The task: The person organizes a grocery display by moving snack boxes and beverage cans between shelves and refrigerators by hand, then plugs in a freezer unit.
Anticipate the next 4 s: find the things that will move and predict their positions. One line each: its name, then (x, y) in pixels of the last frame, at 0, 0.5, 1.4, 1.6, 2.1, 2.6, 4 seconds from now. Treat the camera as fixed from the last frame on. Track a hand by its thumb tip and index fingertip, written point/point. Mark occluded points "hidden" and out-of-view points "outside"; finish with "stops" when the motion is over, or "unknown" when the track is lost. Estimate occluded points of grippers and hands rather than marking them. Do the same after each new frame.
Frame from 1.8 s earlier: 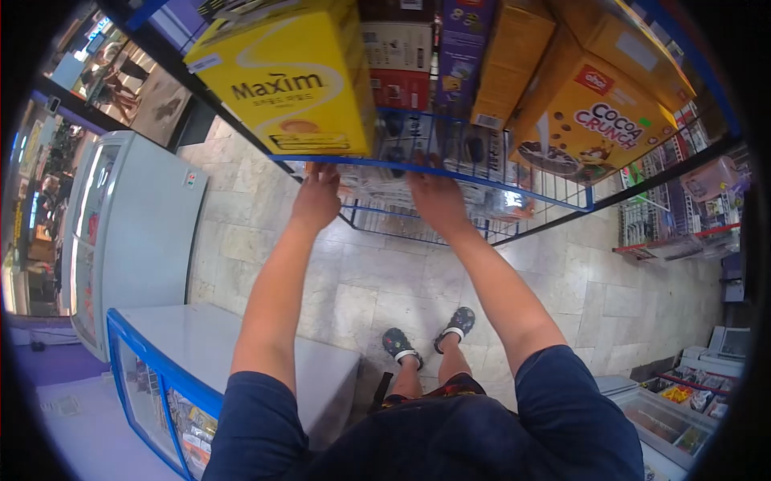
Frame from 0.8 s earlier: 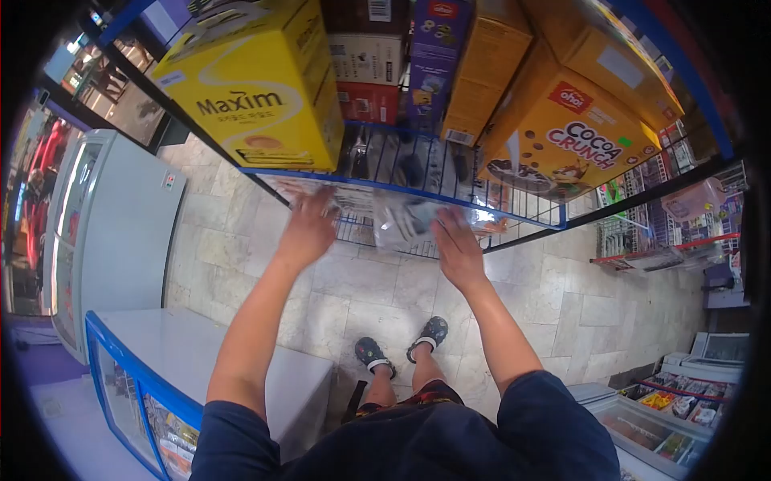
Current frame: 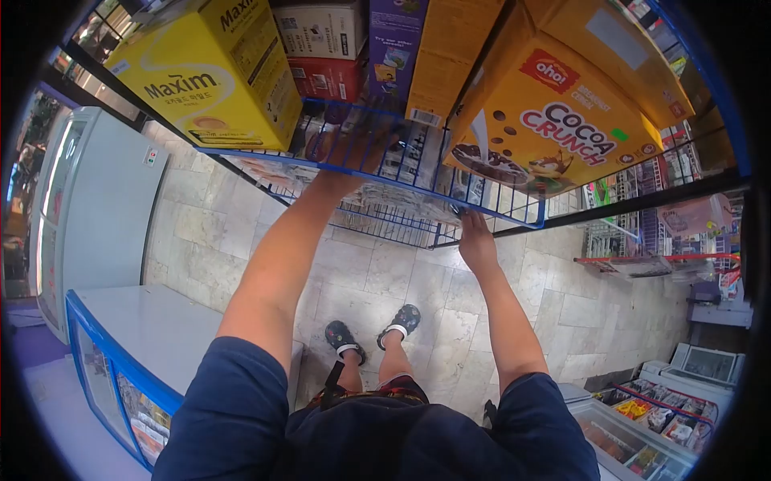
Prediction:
orange and white seaweed three-pack: hidden hidden (172, 444) (172, 441) (134, 375) (283, 302) (482, 205)
left hand: (385, 148)/(395, 131) (389, 161)/(395, 138) (166, 473)/(164, 477) (180, 456)/(190, 452) (143, 402)/(131, 392) (293, 341)/(294, 320) (388, 207)/(407, 160)
right hand: (469, 230)/(464, 218) (474, 220)/(475, 208) (352, 328)/(336, 303) (295, 353)/(275, 332) (226, 411)/(223, 370) (338, 343)/(364, 304) (495, 199)/(490, 188)

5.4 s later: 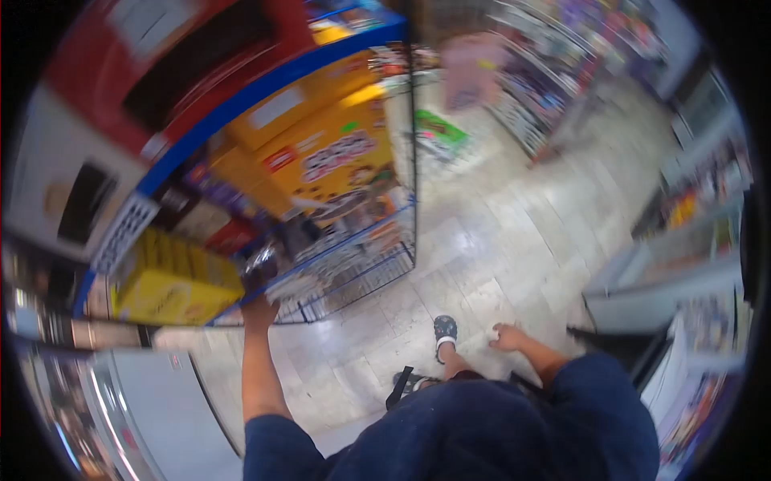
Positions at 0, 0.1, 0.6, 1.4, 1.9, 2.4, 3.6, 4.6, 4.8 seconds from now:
left hand: (277, 301)/(258, 275) (276, 306)/(255, 284) (333, 417)/(323, 398) (458, 366)/(445, 359) (476, 364)/(466, 363) (421, 362)/(415, 364) (493, 253)/(487, 260) (524, 287)/(508, 291) (505, 223)/(485, 222)

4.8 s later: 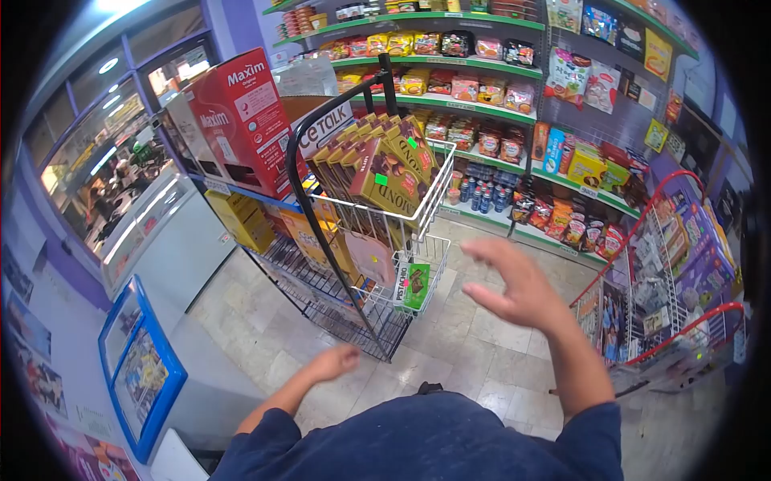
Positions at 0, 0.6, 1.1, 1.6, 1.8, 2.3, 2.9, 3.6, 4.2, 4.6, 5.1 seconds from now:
left hand: (358, 363)/(358, 352) (316, 225)/(299, 168) (330, 222)/(318, 176) (395, 352)/(399, 346) (411, 409)/(416, 396) (509, 382)/(515, 375) (626, 462)/(625, 462) unknown
right hand: (469, 291)/(468, 249) (383, 193)/(394, 144) (375, 195)/(392, 138) (516, 414)/(533, 400) outside outside outside unknown

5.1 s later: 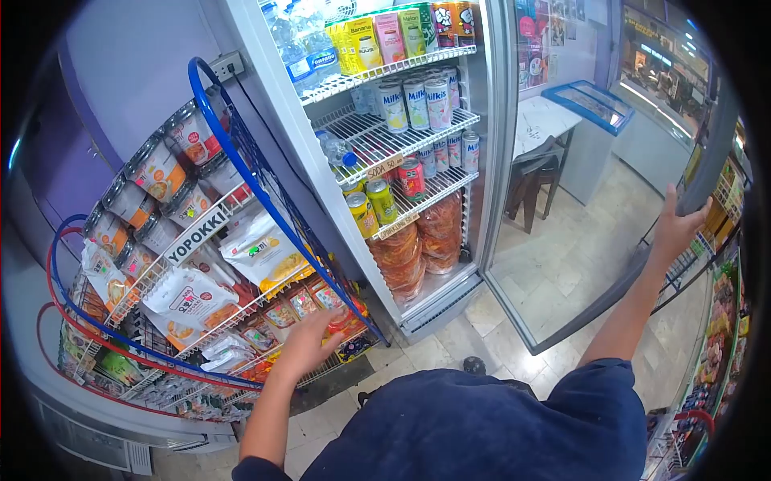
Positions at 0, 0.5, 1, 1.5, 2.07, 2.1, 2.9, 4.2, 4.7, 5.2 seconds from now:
glass refrigerator door: (605, 186) (581, 144) (545, 103) (540, 98) (541, 97) (541, 97) (558, 120) (549, 113) stops
clear water bottle with blue cap: (336, 152) (333, 144) (334, 140) (337, 72) (290, 47) (290, 47) (331, 28) hidden hidden hidden
pink Milkis can: (438, 103) (438, 103) (438, 103) (438, 103) (438, 103) (438, 103) (438, 103) (471, 85) (456, 89) (457, 82)
left hand: (342, 337)/(338, 312) (356, 162)/(363, 144) (357, 151)/(358, 133) (344, 15)/(316, 13) outside outside (342, 51)/(339, 30) (417, 111)/(407, 98) (422, 121)/(411, 120) (420, 124)/(411, 122)
right hand: (673, 182)/(707, 197) (670, 170)/(684, 182) (657, 146)/(665, 146) (644, 126)/(659, 139) (643, 124)/(652, 133) (643, 124)/(653, 133) (647, 141)/(653, 141) (470, 87)/(474, 68) (457, 84)/(459, 69) (439, 98)/(434, 76)

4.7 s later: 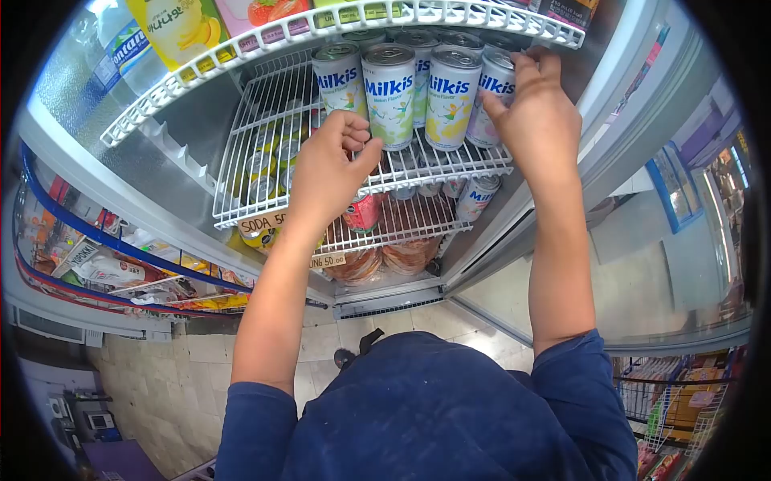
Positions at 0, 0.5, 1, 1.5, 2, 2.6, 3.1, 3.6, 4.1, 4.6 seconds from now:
green Milkis can: (389, 97) (389, 97) (389, 97) (389, 97) (361, 91) (427, 127) (407, 106) stops
yellow Milkis can: (340, 87) (340, 87) (340, 87) (304, 120) (300, 122) (287, 114) (304, 110) (369, 84) (369, 92) (369, 92)
left hand: (380, 144)/(363, 131) (376, 146)/(363, 134) (342, 124)/(298, 98) (324, 132)/(302, 113) (325, 140)/(300, 111) (317, 139)/(283, 105) (326, 142)/(296, 99) (385, 118)/(346, 66) (310, 28)/(309, 39) unknown
right hand: (499, 92)/(521, 60) (440, 105)/(452, 53) (427, 108)/(449, 54) (375, 167)/(397, 152) (344, 99)/(354, 57) (423, 133)/(443, 73) (388, 103)/(399, 46) (435, 236)/(461, 184) (458, 312)/(478, 270) (488, 336)/(506, 304)

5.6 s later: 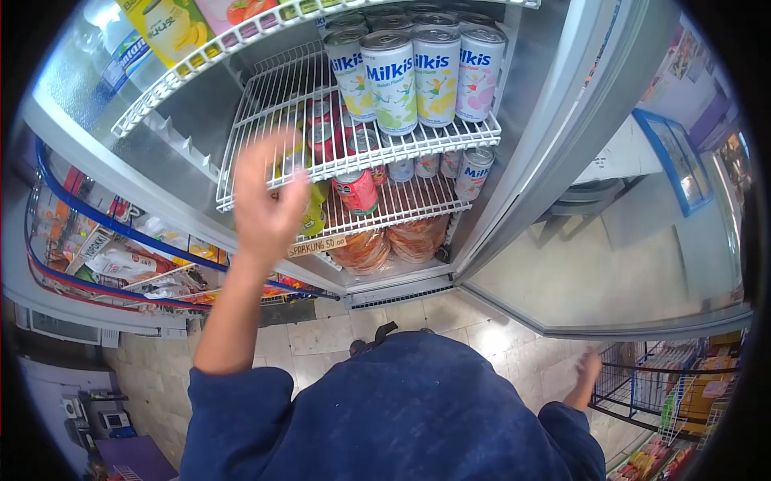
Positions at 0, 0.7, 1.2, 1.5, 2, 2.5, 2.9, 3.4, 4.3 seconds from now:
glass refrigerator door: (638, 222) (623, 255) (561, 406) (565, 397) (455, 333) (364, 239) hidden hidden hidden
left hand: (300, 174)/(292, 136) (317, 340)/(322, 316) (226, 404)/(225, 386) (203, 403)/(200, 387) (198, 417)/(195, 401) (192, 410)/(190, 400) (231, 453)/(234, 456) (178, 427)/(179, 428) (131, 423)/(136, 426)
right hand: (589, 349)/(586, 348) (655, 372)/(649, 361) (546, 438)/(554, 425) (453, 425)/(465, 421) (334, 388)/(362, 393) (358, 339)/(356, 333) (241, 323)/(251, 321) (162, 351)/(165, 344) (120, 359)/(122, 352)

